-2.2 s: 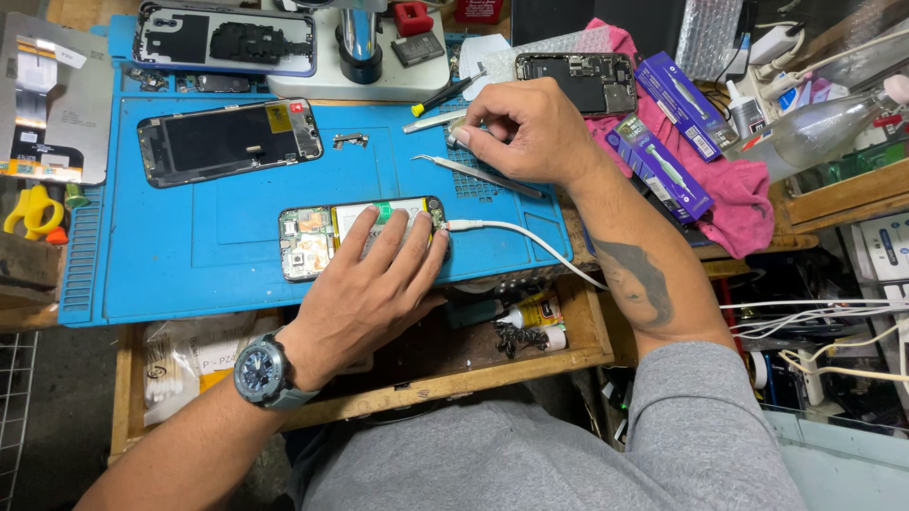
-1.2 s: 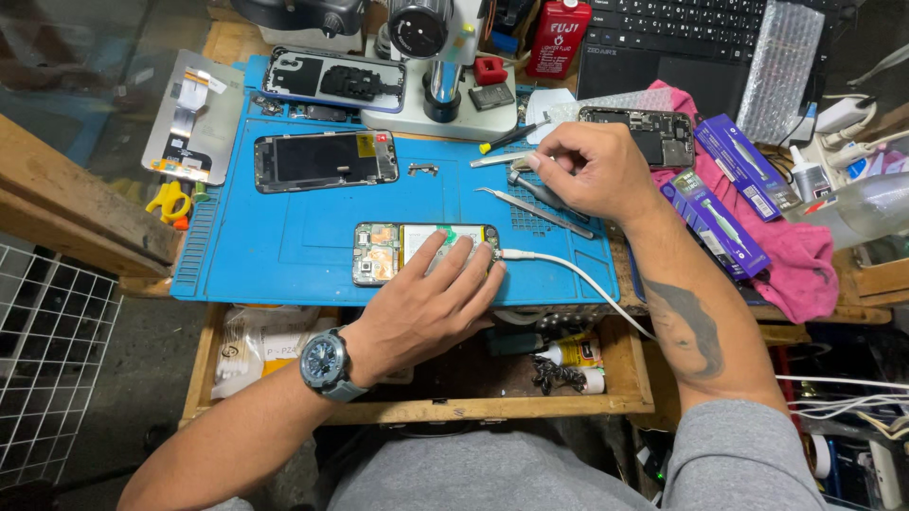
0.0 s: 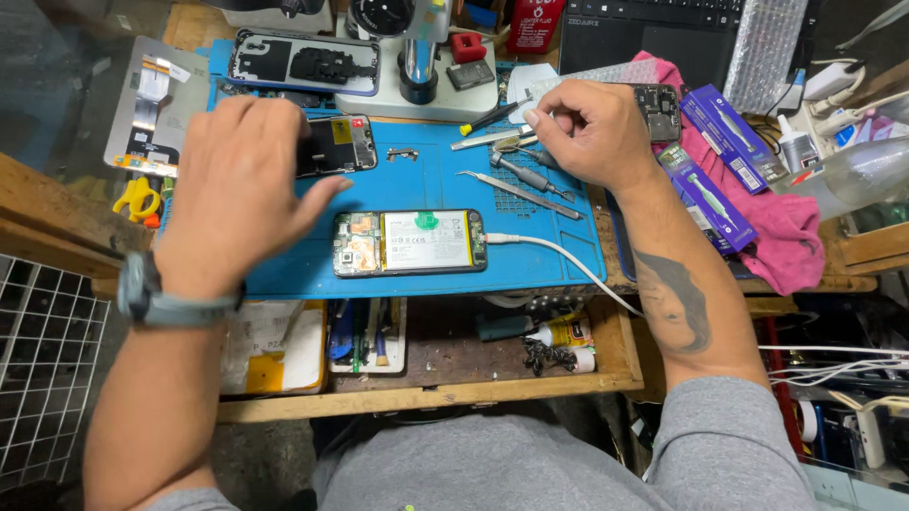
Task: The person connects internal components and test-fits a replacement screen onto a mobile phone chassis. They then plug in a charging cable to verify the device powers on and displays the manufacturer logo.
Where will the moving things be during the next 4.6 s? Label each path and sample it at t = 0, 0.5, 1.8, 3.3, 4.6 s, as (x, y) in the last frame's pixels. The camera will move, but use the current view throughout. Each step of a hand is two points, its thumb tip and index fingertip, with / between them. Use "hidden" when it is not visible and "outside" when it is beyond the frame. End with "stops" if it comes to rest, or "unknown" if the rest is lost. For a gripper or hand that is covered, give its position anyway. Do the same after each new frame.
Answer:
phone screen assembly with yellow sticker: (313, 146) (300, 149) (362, 137) (430, 137) (428, 136)
left hand: (346, 189)/(301, 135) (312, 182)/(274, 115) (370, 172)/(344, 91) (416, 181)/(413, 89) (420, 179)/(412, 88)
right hand: (534, 112)/(545, 116) (530, 112)/(543, 114) (503, 134)/(508, 119) (504, 108)/(485, 76) (502, 103)/(486, 73)

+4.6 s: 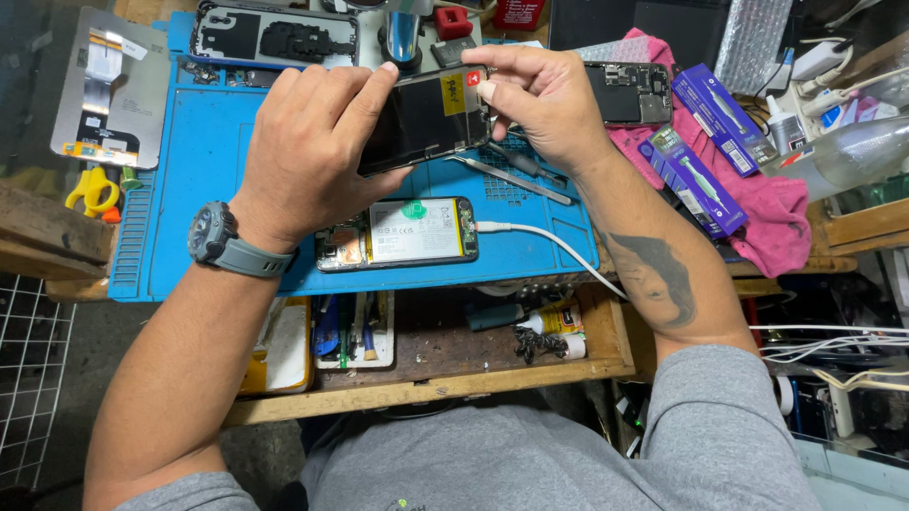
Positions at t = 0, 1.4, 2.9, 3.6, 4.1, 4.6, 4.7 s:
phone screen assembly with yellow sticker: (409, 121) (411, 123) (415, 122) (413, 103) (434, 84) (432, 78) (431, 76)
left hand: (402, 166)/(391, 70) (400, 166)/(390, 67) (402, 171)/(397, 67) (407, 169)/(375, 37) (399, 157)/(358, 54) (399, 148)/(351, 55) (398, 146)/(347, 54)
right hand: (484, 88)/(467, 57) (483, 83)/(465, 56) (480, 81)/(467, 60) (466, 104)/(454, 97) (496, 70)/(478, 73) (517, 57)/(481, 56) (517, 60)/(482, 53)

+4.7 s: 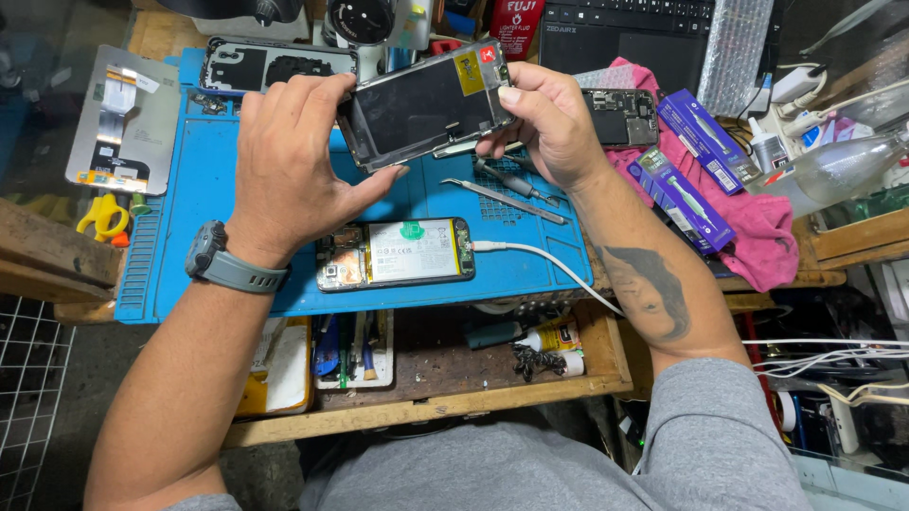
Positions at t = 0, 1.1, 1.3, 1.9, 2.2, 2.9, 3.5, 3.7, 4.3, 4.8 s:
phone screen assembly with yellow sticker: (426, 105) (413, 116) (404, 113) (381, 106) (375, 112) (369, 122) (373, 128) (376, 126) (378, 123) (373, 119)
left hand: (396, 171)/(347, 87) (375, 154)/(352, 125) (378, 160)/(345, 102) (365, 144)/(313, 71) (364, 140)/(312, 76) (371, 143)/(316, 81) (381, 153)/(325, 88) (387, 160)/(330, 89) (390, 169)/(331, 83) (386, 157)/(323, 80)
right hand: (508, 89)/(475, 82) (465, 130)/(482, 73) (478, 128)/(477, 102) (469, 149)/(474, 131) (472, 147)/(465, 131) (447, 162)/(453, 154) (450, 167)/(451, 162) (452, 167)/(453, 160) (463, 154)/(451, 147) (450, 159)/(442, 139)

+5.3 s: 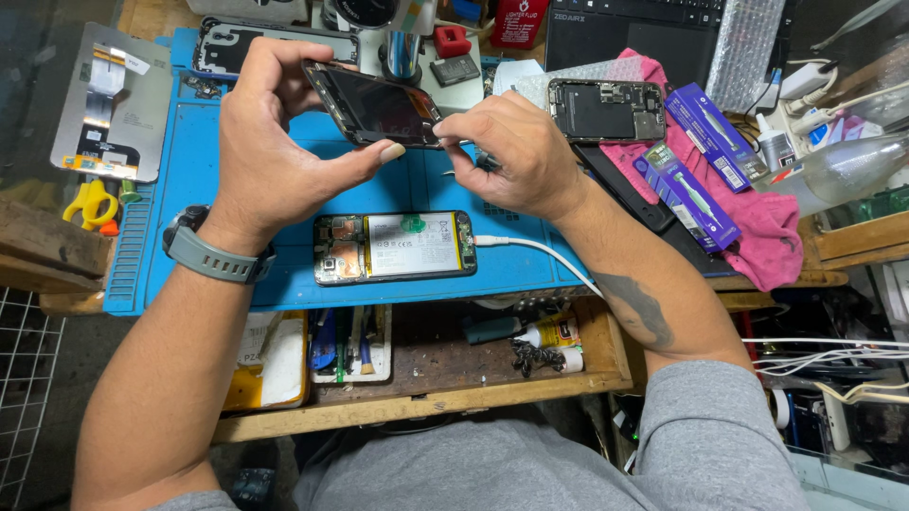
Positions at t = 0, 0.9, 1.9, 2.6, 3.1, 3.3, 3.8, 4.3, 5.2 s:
phone screen assembly with yellow sticker: (376, 106) (390, 116) (391, 113) (394, 116) (397, 115) (398, 112) (401, 109) (407, 111) (414, 103)
left hand: (388, 149)/(327, 64) (402, 168)/(345, 72) (405, 172)/(348, 73) (408, 174)/(353, 74) (412, 176)/(357, 75) (409, 175)/(353, 73) (410, 174)/(354, 72) (409, 172)/(353, 68) (413, 175)/(361, 69)
right hand: (450, 147)/(442, 131) (451, 142)/(452, 99) (451, 145)/(446, 113) (453, 142)/(447, 125) (455, 131)/(467, 106) (459, 127)/(475, 102) (469, 118)/(485, 93) (530, 79)/(516, 78) (536, 58)/(559, 8)

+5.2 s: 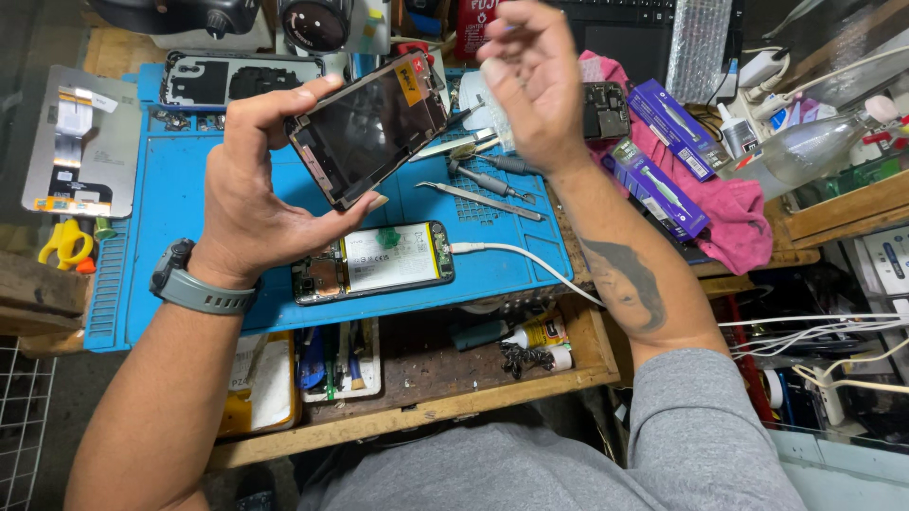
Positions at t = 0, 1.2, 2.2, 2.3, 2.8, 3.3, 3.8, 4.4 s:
phone screen assembly with yellow sticker: (369, 126) (379, 104) (384, 112) (384, 112) (380, 126) (368, 123) (382, 121) (346, 123)
left hand: (377, 195)/(311, 99) (350, 169)/(291, 78) (358, 172)/(306, 88) (357, 172)/(307, 88) (359, 181)/(322, 88) (353, 181)/(315, 94) (360, 176)/(318, 91) (315, 184)/(279, 90)
right hand: (490, 72)/(507, 23) (458, 115)/(440, 47) (448, 130)/(440, 75) (448, 132)/(440, 77) (445, 139)/(435, 85) (811, 310)/(736, 277) outside/(785, 482) (557, 484)/(582, 474)

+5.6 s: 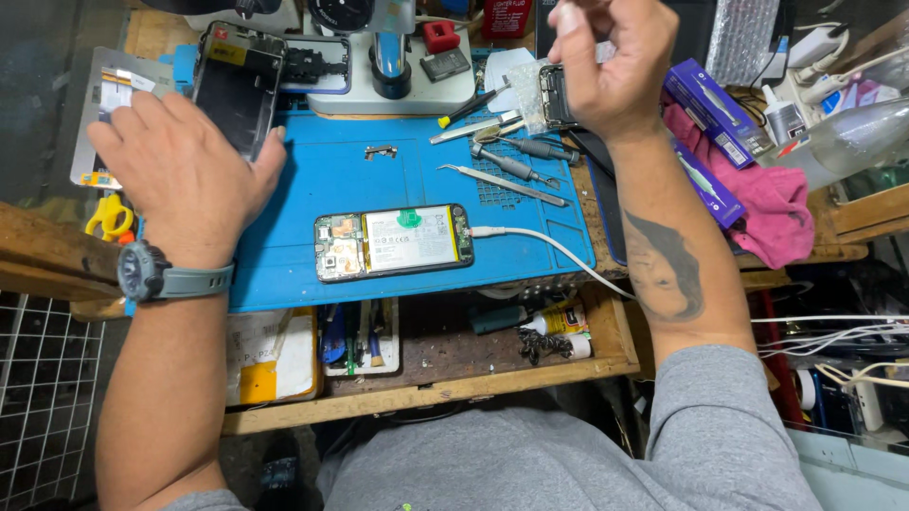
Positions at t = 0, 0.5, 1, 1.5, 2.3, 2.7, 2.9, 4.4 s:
opened phone with exposed battery: (393, 243) (393, 243) (393, 243) (393, 243) (397, 249) (393, 250) (395, 235) (363, 130)
white charging cable: (552, 243) (552, 243) (552, 243) (552, 243) (552, 243) (552, 243) hidden (481, 228)
left hand: (264, 148)/(173, 130) (291, 140)/(196, 137) (293, 146)/(203, 123) (399, 291)/(393, 197) (399, 293)/(396, 215) (402, 291)/(396, 228) (385, 193)/(415, 189) (374, 161)/(453, 134)
right hand: (571, 8)/(562, 4) (493, 89)/(492, 70) (506, 78)/(506, 61) (509, 76)/(511, 61) (454, 228)/(446, 170) (440, 274)/(409, 241) (472, 235)/(455, 213) (465, 243)/(476, 209)

